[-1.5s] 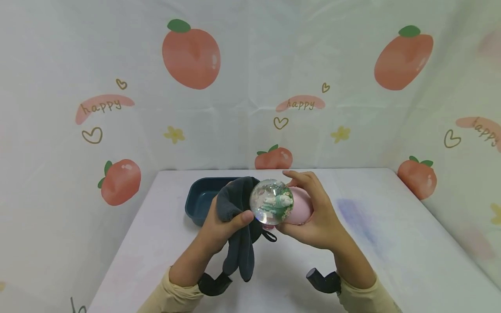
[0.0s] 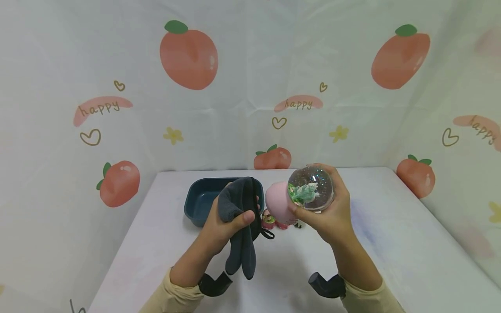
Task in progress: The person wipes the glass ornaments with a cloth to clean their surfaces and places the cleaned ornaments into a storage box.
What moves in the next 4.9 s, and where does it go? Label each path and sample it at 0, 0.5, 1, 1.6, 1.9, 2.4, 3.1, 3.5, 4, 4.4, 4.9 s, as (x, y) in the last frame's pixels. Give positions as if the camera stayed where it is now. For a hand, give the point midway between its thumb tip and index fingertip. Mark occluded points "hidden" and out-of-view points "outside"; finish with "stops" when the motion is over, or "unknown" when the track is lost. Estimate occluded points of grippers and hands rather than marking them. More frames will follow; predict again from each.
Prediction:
dark gray cloth: (241, 221) (241, 221) (243, 225) (241, 231) (238, 229) (238, 227) (236, 229) (236, 229) (231, 226) (228, 219) (229, 221)
large snow globe with pink base: (301, 194) (290, 203) (278, 209) (272, 213) (270, 213) (270, 211) (268, 215) (268, 221) (265, 219) (259, 209) (261, 214)
right hand: (298, 187) (287, 197) (276, 205) (270, 211) (268, 210) (271, 207) (269, 220) (269, 230) (266, 224) (266, 211) (265, 217)

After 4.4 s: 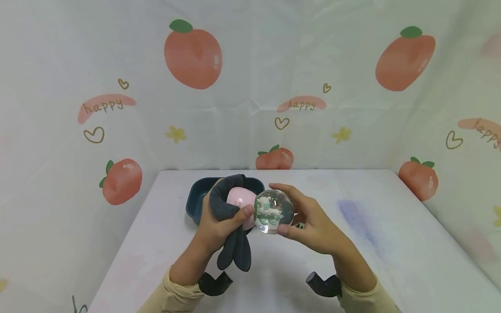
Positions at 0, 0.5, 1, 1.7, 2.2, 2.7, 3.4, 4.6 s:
right hand: (268, 211) (267, 217) (267, 220) (266, 222) (265, 214) (263, 210) (262, 215) (262, 220)

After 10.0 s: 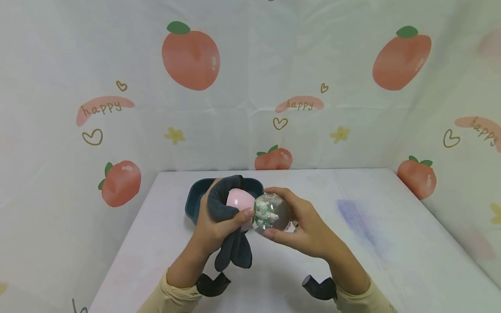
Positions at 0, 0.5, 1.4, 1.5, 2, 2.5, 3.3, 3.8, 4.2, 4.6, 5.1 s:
dark gray cloth: (229, 218) (228, 218) (217, 207) (217, 206) (217, 207) (216, 206) (216, 207) (218, 207) (221, 208) (221, 207) (225, 209)
large snow globe with pink base: (259, 212) (258, 213) (269, 198) (270, 194) (274, 184) (259, 183) (246, 197) (246, 200) stops
left hand: (245, 197) (242, 195) (227, 187) (227, 187) (227, 185) (227, 185) (228, 189) (229, 189) (231, 189) (233, 190) (237, 192)
right hand: (262, 214) (259, 222) (277, 203) (279, 199) (280, 187) (262, 181) (242, 194) (241, 196) (246, 195) (279, 198) (299, 214)

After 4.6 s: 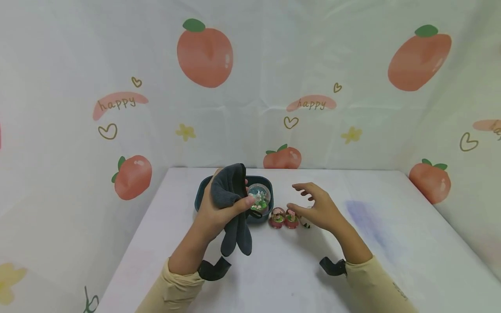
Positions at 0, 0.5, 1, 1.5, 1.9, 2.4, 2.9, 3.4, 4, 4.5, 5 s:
dark gray cloth: (233, 204) (236, 206) (238, 207) (237, 207) (238, 207) (240, 208) (242, 210) stops
small snow globe with white base and red figure: (308, 219) (308, 219) (311, 217) (314, 209) (312, 203) (304, 199) (285, 201) (269, 200) stops
left hand: (245, 187) (249, 189) (250, 192) (250, 191) (250, 192) (254, 192) (257, 190) (254, 187) (247, 190) stops
right hand: (289, 197) (308, 214) (306, 223) (309, 213) (308, 206) (296, 204) (278, 205) (264, 204) (265, 206) (265, 207) (262, 199)

